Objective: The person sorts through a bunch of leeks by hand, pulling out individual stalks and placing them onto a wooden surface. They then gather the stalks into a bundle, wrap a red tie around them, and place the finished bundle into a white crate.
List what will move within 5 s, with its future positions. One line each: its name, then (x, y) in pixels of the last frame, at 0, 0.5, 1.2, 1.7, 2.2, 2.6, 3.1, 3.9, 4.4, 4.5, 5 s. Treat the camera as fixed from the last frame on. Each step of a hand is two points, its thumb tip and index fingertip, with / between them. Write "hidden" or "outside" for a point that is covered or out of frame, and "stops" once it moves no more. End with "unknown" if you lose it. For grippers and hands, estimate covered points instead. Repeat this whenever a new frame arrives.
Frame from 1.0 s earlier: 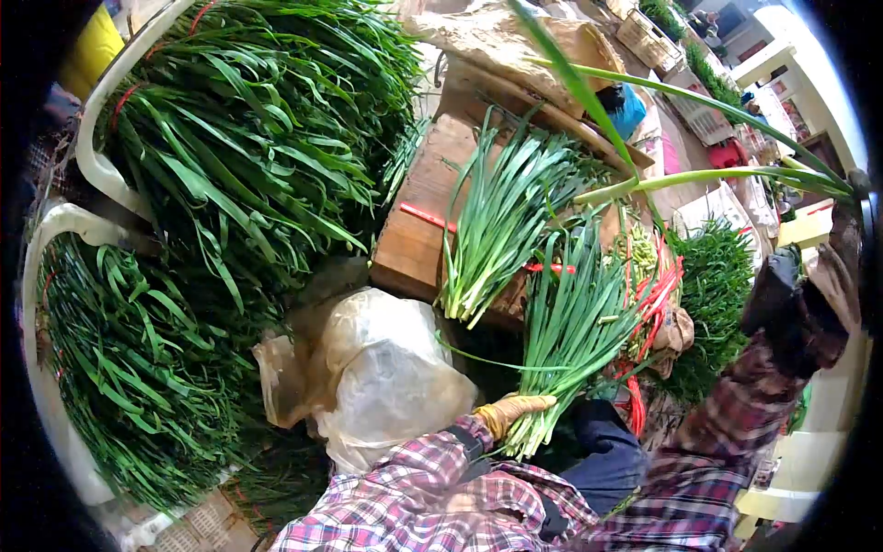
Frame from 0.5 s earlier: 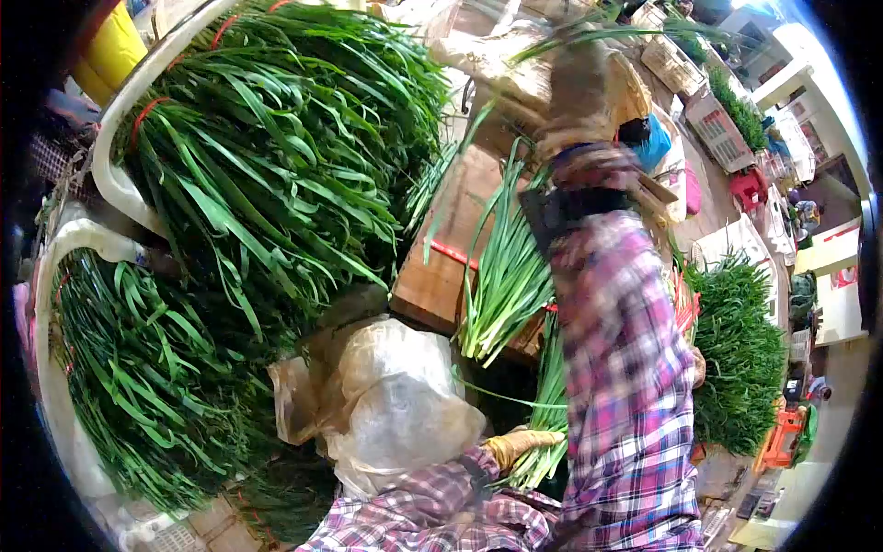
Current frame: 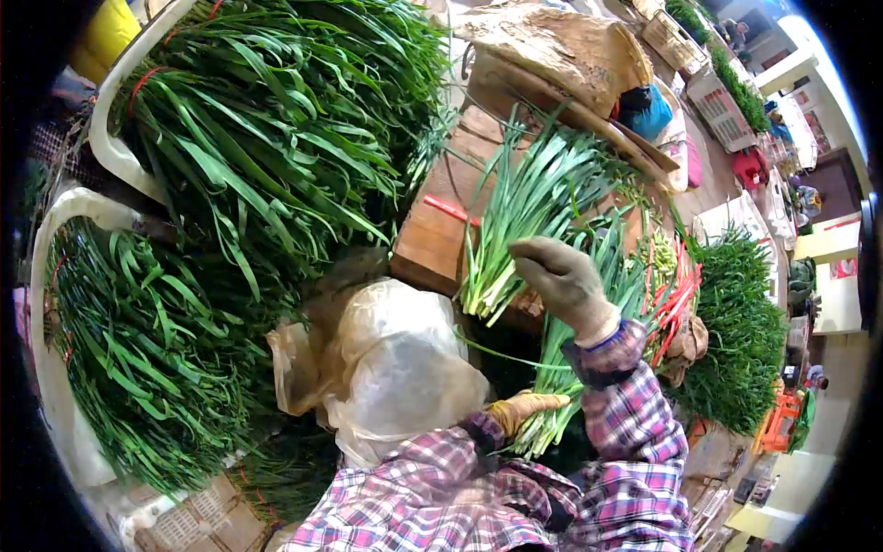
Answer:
large bunch of leeks: (573, 345) (585, 349) (583, 371) (581, 369) (580, 364) (575, 359) (586, 373) (593, 370) (589, 365) (596, 373) (661, 355)
left hand: (567, 401)/(569, 406) (558, 394)/(568, 404) (547, 402)/(565, 399) (564, 409)/(574, 409) (557, 409)/(565, 412) (554, 412)/(559, 417) (562, 401)/(579, 407) (568, 403)/(582, 407) (568, 414)/(572, 414) (571, 432)/(573, 432) (644, 437)/(657, 402)
right hand: (520, 266)/(514, 252) (607, 416)/(601, 414) (592, 410)/(583, 399) (602, 388)/(616, 370) (647, 340)/(657, 323) (589, 349)/(584, 339) (608, 414)/(611, 400) (560, 451)/(552, 444) (578, 459)/(568, 455) (602, 440)/(585, 419) (657, 370)/(649, 354)

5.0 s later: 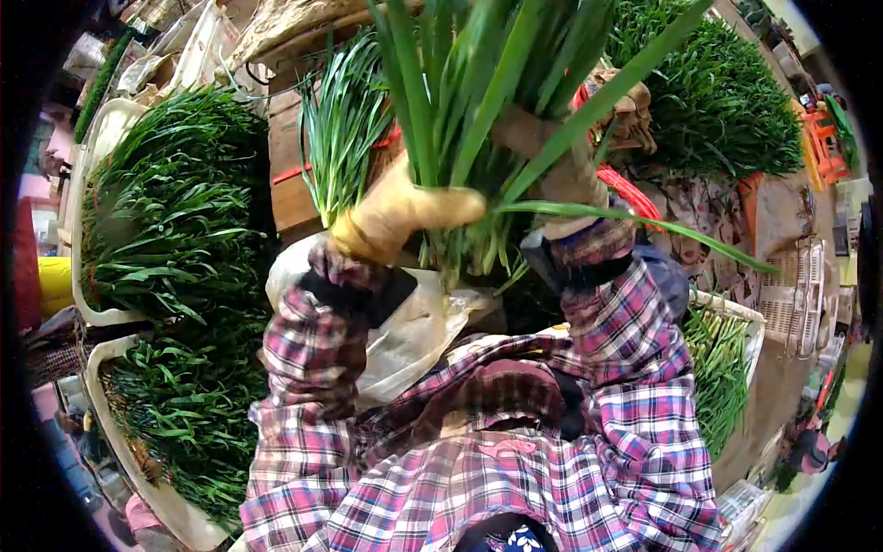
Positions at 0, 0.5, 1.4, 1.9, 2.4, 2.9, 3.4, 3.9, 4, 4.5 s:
large bunch of leeks: (476, 117) (439, 69) (316, 217) (337, 256) (325, 253) (325, 270) (292, 287) (307, 298) (312, 305) (316, 318)
left hand: (483, 215)/(491, 164) (465, 76)/(443, 42) (251, 156)/(263, 131) (176, 241)/(199, 243) (202, 288)/(206, 264) (208, 308)/(203, 278) (185, 318)/(197, 302) (189, 324)/(198, 312) (189, 321)/(201, 310) (194, 306)/(207, 297)
right hand: (530, 138)/(521, 131) (455, 85)/(466, 68) (504, 221)/(488, 165) (486, 216)/(484, 208) (499, 255)/(496, 189) (519, 225)/(522, 202) (519, 205)/(514, 193) (415, 281)/(404, 260) (448, 253)/(437, 248) (459, 251)/(431, 239)

